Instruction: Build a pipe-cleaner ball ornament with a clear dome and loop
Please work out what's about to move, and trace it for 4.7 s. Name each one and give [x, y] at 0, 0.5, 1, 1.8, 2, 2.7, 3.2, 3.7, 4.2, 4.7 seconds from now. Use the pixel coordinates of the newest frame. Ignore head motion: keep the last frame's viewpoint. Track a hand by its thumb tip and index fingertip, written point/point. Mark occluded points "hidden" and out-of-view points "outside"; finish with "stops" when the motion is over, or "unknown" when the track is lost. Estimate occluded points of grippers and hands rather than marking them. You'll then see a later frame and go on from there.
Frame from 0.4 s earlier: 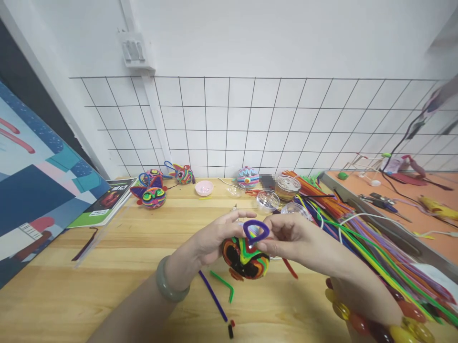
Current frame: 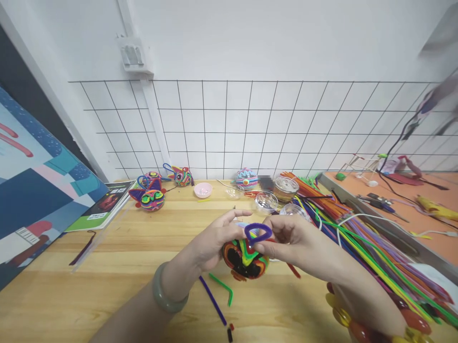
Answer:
multicolored pipe-cleaner ball with purple loop: [245, 254] [248, 255] [248, 257] [248, 254] [249, 254] [232, 230] [208, 200] [211, 193] [191, 183] [197, 184]
bent red pipe cleaner: [291, 267] [292, 267] [289, 268] [282, 259] [283, 259] [283, 232] [232, 291] stops
white hot glue gun: hidden hidden hidden hidden hidden [254, 241] [254, 241] [232, 230] [246, 212] [271, 213]
left hand: [253, 233]/[252, 214] [256, 232]/[256, 216] [255, 234]/[256, 217] [256, 229]/[261, 222] [257, 228]/[262, 227] [231, 208]/[237, 208] [195, 179]/[212, 188] [222, 208]/[204, 171] [207, 191]/[180, 164] [211, 194]/[186, 167]
right hand: [252, 246]/[262, 250] [256, 247]/[257, 248] [256, 249]/[269, 252] [256, 245]/[260, 245] [257, 244]/[263, 244] [271, 230]/[276, 231] [247, 273]/[239, 272] [250, 239]/[244, 235] [247, 222]/[244, 213] [261, 231]/[253, 225]

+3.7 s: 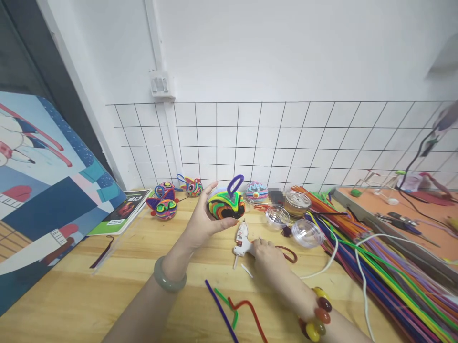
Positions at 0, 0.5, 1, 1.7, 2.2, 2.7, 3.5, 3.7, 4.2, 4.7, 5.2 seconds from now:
multicolored pipe-cleaner ball with purple loop: [225, 205] [207, 194] [212, 196] [219, 199] [220, 200] [221, 200] [221, 200] [221, 200] [220, 199] [201, 194] [194, 195]
white hot glue gun: [243, 242] [258, 224] [285, 226] [281, 226] [278, 226] [278, 226] [279, 226] [278, 225] [280, 223] [291, 211] [235, 247]
left hand: [237, 220]/[219, 184] [222, 203]/[197, 176] [225, 205]/[202, 179] [234, 211]/[212, 180] unknown
right hand: [261, 254]/[255, 249] [259, 235]/[256, 226] [275, 244]/[266, 238] [269, 242]/[265, 240] [269, 240]/[273, 242] [270, 241]/[270, 241] [271, 240]/[271, 243] [272, 240]/[269, 242] [272, 240]/[269, 243] [281, 229]/[274, 231] [247, 257]/[238, 251]

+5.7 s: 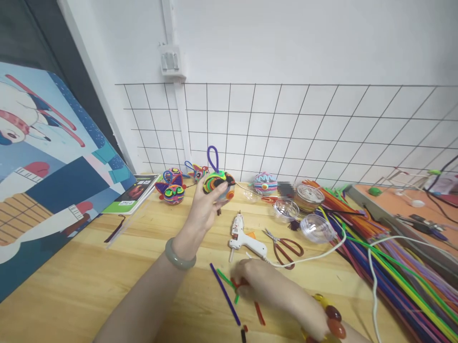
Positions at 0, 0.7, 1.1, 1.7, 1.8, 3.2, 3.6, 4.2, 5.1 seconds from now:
multicolored pipe-cleaner ball with purple loop: [217, 187] [261, 219] [265, 223] [267, 228] [268, 229] [265, 242] [263, 243] [265, 247] [266, 248]
bent red pipe cleaner: [255, 301] [338, 262] [331, 258] [322, 260] [322, 261] [309, 261] [303, 265] [305, 272] [305, 271]
left hand: [227, 185]/[218, 177] [271, 238]/[260, 198] [277, 251]/[268, 203] [275, 256]/[272, 206] [275, 256]/[273, 209] [272, 228]/[268, 217] [272, 230]/[266, 218] [275, 233]/[269, 225] [275, 233]/[269, 224]
right hand: [246, 293]/[241, 298] [295, 240]/[284, 238] [293, 238]/[286, 236] [291, 244]/[288, 238] [292, 244]/[288, 238] [293, 249]/[274, 245] [285, 250]/[274, 246] [286, 254]/[279, 255] [291, 256]/[274, 254]

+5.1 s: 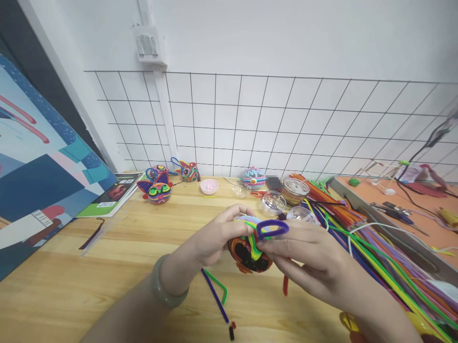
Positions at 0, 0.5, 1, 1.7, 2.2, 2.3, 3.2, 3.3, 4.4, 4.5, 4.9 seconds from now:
bent red pipe cleaner: [286, 278] [283, 276] [283, 277] [283, 275] [283, 275] [283, 275] [280, 269] [280, 269] [288, 266] stops
right hand: [276, 253]/[258, 252] [275, 251]/[256, 249] [274, 250]/[256, 248] [275, 247]/[252, 245] [274, 246]/[252, 244] [274, 245]/[252, 243] [271, 243]/[251, 243] [270, 243]/[251, 243] [266, 238]/[264, 245] [266, 238]/[264, 245] [267, 245]/[261, 243]

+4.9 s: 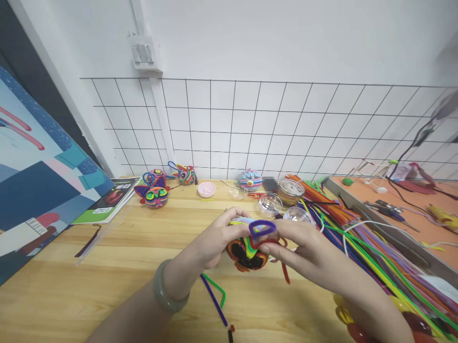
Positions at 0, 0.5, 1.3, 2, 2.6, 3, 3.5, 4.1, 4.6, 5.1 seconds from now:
multicolored pipe-cleaner ball with purple loop: [248, 248] [249, 250] [252, 252] [252, 250] [255, 248] [260, 245] [256, 239] stops
bent red pipe cleaner: [284, 268] [275, 245] [277, 245] [277, 242] [284, 240] [285, 237] [291, 248] [283, 249] [294, 250] [294, 250]
left hand: [260, 227]/[253, 222] [263, 231]/[254, 226] [268, 232]/[255, 229] [264, 229]/[255, 227] [243, 206]/[257, 224] [269, 253]/[264, 223] [263, 243]/[259, 219] [264, 241]/[257, 215] stops
right hand: [262, 246]/[257, 244] [263, 244]/[263, 249] [266, 246]/[269, 252] [264, 243]/[264, 247] [267, 242]/[266, 245] [271, 238]/[275, 245] [272, 233]/[269, 236] [268, 227]/[273, 236] [267, 231]/[273, 236] [266, 232]/[273, 235]

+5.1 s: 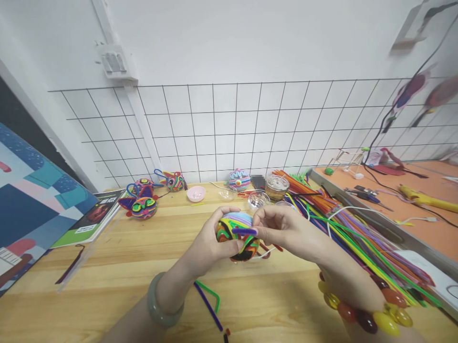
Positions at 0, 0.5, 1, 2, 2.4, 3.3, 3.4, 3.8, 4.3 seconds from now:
multicolored pipe-cleaner ball with purple loop: [238, 237] [238, 238] [237, 238] [237, 241] [232, 235] [230, 226] [231, 226] [223, 217] [224, 214]
bent red pipe cleaner: [276, 246] [275, 246] [275, 246] [260, 246] [256, 239] [249, 237] [250, 237] [241, 216] [246, 217]
left hand: [246, 243]/[239, 213] [246, 243]/[238, 212] [245, 243]/[237, 212] [237, 237]/[239, 214] [235, 230]/[232, 205] [235, 219]/[232, 202] [235, 219]/[232, 202] [228, 215]/[221, 193] [229, 219]/[221, 192]
right hand: [248, 232]/[256, 234] [246, 231]/[255, 232] [246, 231]/[255, 233] [242, 225]/[231, 219] [237, 220]/[229, 211] [238, 214]/[231, 201] [237, 214]/[231, 201] [245, 211]/[243, 204] [244, 222]/[242, 225]

